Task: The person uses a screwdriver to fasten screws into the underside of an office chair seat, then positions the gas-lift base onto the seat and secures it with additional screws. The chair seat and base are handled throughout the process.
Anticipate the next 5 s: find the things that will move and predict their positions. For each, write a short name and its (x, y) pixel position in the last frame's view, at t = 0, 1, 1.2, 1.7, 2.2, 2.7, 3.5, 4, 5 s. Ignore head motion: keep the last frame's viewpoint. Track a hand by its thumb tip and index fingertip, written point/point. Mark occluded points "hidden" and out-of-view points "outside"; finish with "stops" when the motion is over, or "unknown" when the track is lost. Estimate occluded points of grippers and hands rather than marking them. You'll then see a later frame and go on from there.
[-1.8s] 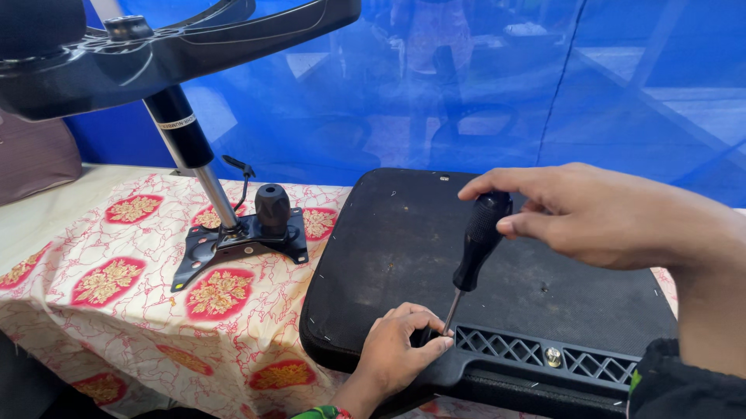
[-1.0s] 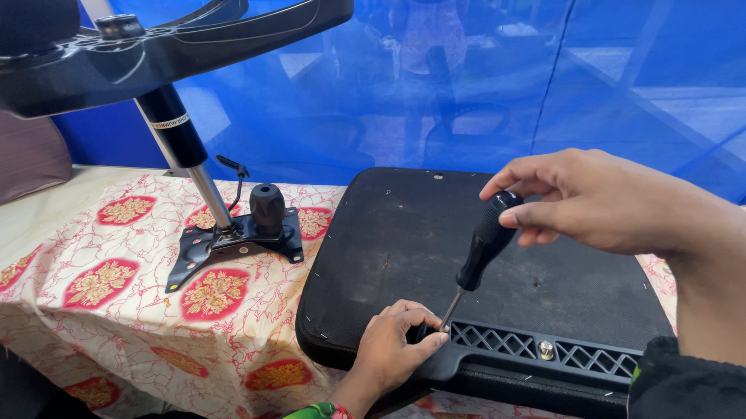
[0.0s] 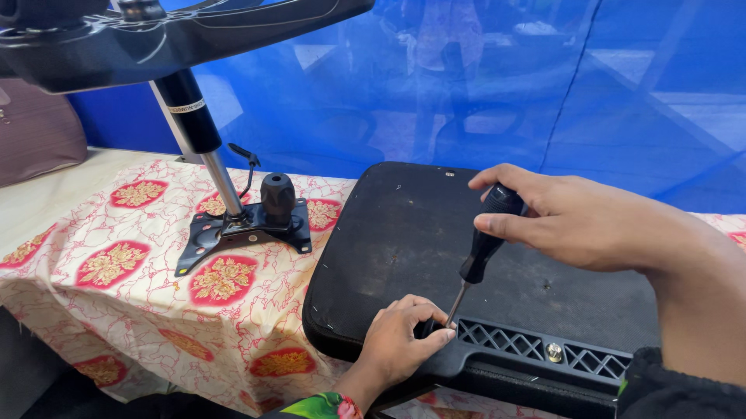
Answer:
black-handled screwdriver: (483, 248) (479, 253) (479, 252) (493, 258) (487, 256) (506, 263) (498, 269) (497, 270) (480, 266)
brass screw: (446, 327) (448, 328) (446, 328) (448, 328) (444, 334) (451, 338) stops
left hand: (450, 335)/(444, 330) (451, 335)/(447, 333) (450, 335)/(448, 332) (454, 336)/(449, 329) (459, 411)/(443, 308) (458, 400)/(449, 310) (461, 395)/(449, 311) (463, 390)/(450, 327) (459, 388)/(446, 328)
right hand: (501, 218)/(504, 201) (493, 208)/(507, 199) (489, 217)/(517, 209) (504, 213)/(547, 213) (525, 227)/(512, 211) (492, 233)/(501, 198) (532, 250)/(513, 224) (481, 219)/(523, 234) (464, 217)/(495, 209)

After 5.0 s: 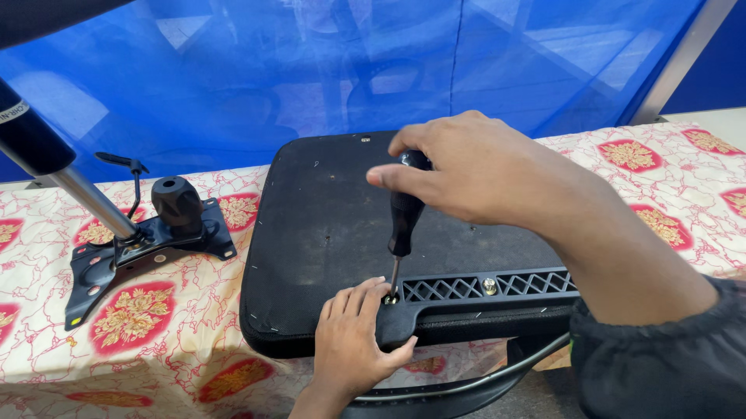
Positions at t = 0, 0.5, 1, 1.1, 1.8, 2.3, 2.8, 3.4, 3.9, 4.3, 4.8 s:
black-handled screwdriver: (403, 223) (414, 226) (414, 228) (419, 226) (418, 222) (427, 225) (426, 225) (401, 221) (399, 229) (382, 233) (399, 225)
left hand: (409, 343)/(386, 291) (409, 344)/(386, 292) (410, 344)/(387, 291) (411, 345)/(387, 291) (409, 344)/(387, 288) (409, 342)/(388, 287) (409, 344)/(388, 287) (403, 349)/(379, 271) stops
right hand: (377, 178)/(407, 163) (390, 171)/(460, 186) (429, 188)/(422, 171) (423, 184)/(433, 170) (420, 173)/(461, 168) (469, 193)/(451, 178) (447, 183)/(453, 165) (410, 185)/(405, 158) (381, 184)/(423, 177) (357, 185)/(361, 181) (386, 149)/(396, 155)

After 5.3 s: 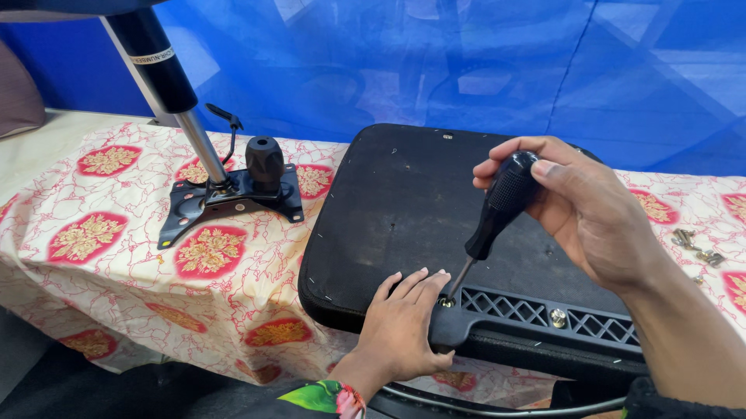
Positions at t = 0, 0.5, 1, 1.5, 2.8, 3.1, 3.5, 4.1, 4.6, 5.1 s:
black-handled screwdriver: (490, 226) (455, 231) (457, 233) (489, 229) (488, 232) (482, 227) (489, 230) (479, 231) (487, 221) (493, 233)
left hand: (450, 357)/(443, 274) (452, 355)/(441, 273) (451, 353)/(443, 273) (449, 356)/(441, 274) (450, 358)/(441, 279) (435, 356)/(434, 284) (437, 351)/(435, 283) (437, 351)/(438, 283) (438, 352)/(444, 285) (440, 358)/(441, 282)
right hand: (544, 162)/(501, 153) (462, 186)/(451, 171) (449, 180)/(489, 187) (501, 164)/(494, 164) (507, 172)/(504, 175) (493, 155)/(493, 167) (502, 145)/(501, 162) (477, 172)/(480, 173) (497, 136)/(496, 143) (517, 167)/(495, 161)

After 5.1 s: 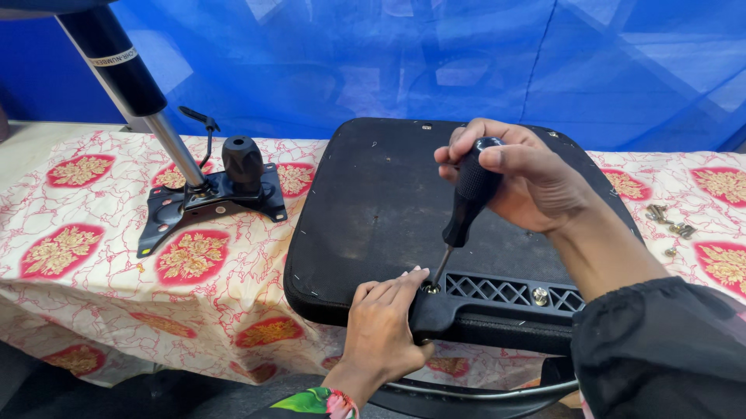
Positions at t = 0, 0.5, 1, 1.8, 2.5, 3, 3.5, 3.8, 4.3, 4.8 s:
black-handled screwdriver: (463, 215) (472, 212) (486, 232) (627, 214) (655, 236) (652, 228) (632, 229) (622, 226) (644, 215) (630, 222)
left hand: (424, 343)/(422, 270) (421, 342)/(423, 270) (420, 341)/(425, 273) (426, 332)/(430, 275) (540, 302)/(529, 287) (533, 297)/(534, 291) (534, 296)/(536, 293) (535, 298)/(537, 292) (535, 295)/(537, 288) (536, 299)/(529, 291)
right hand: (481, 150)/(461, 146) (469, 140)/(481, 144) (510, 143)/(519, 158) (705, 130)/(702, 141) (719, 154)/(715, 164) (725, 145)/(718, 156) (679, 143)/(671, 153) (674, 179)/(664, 149) (727, 171)/(723, 133) (694, 175)/(685, 150)

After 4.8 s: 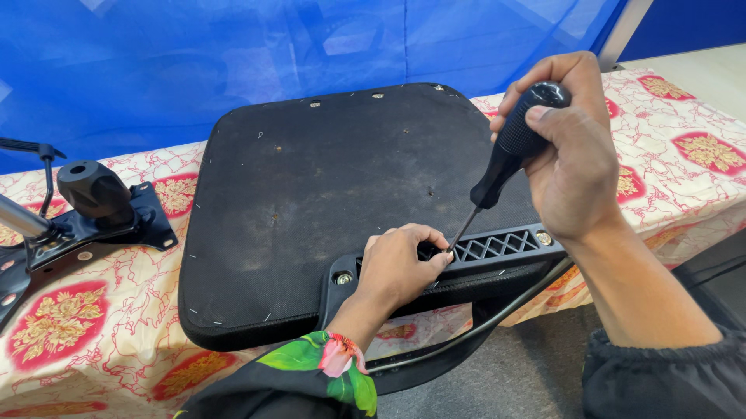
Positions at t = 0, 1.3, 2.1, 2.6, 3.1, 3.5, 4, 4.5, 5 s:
left hand: (448, 259)/(442, 252) (453, 287)/(437, 242) (453, 287)/(439, 242) (455, 287)/(438, 243) (455, 287)/(439, 242) (454, 287)/(440, 243) (455, 288)/(438, 243) (453, 285)/(438, 242) (445, 288)/(436, 241)
right hand: (540, 112)/(530, 88) (497, 140)/(511, 95) (516, 142)/(535, 110) (513, 126)/(526, 110) (518, 137)/(522, 115) (519, 123)/(558, 119) (521, 131)/(561, 131) (508, 135)/(553, 105) (491, 116)/(557, 142)

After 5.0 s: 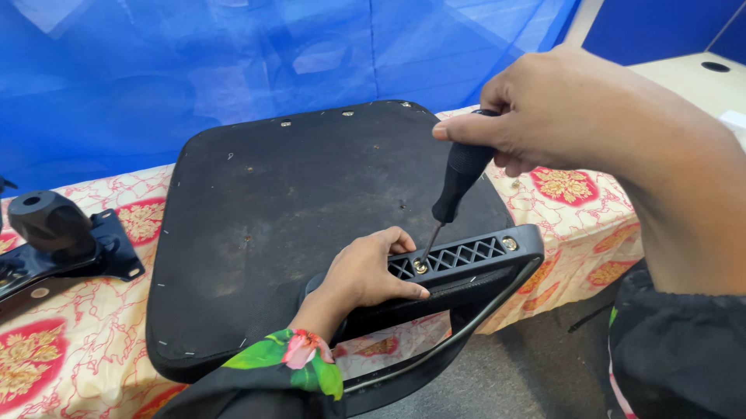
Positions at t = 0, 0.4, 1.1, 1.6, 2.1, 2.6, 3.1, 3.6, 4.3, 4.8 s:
black-handled screwdriver: (457, 184) (461, 187) (484, 196) (478, 195) (475, 192) (479, 188) (477, 184) (489, 190) (479, 186) (477, 183)
brass screw: (421, 265) (428, 264) (447, 268) (432, 268) (437, 267) (439, 269) (436, 269) (444, 270) (438, 269) (436, 270)
right hand: (448, 130)/(511, 151) (483, 165)/(450, 115) (526, 180)/(498, 142) (483, 172)/(495, 138) (487, 167)/(526, 143) (513, 156)/(493, 133) (495, 132)/(493, 124) (497, 134)/(543, 153) (480, 125)/(526, 148) (503, 132)/(525, 136)

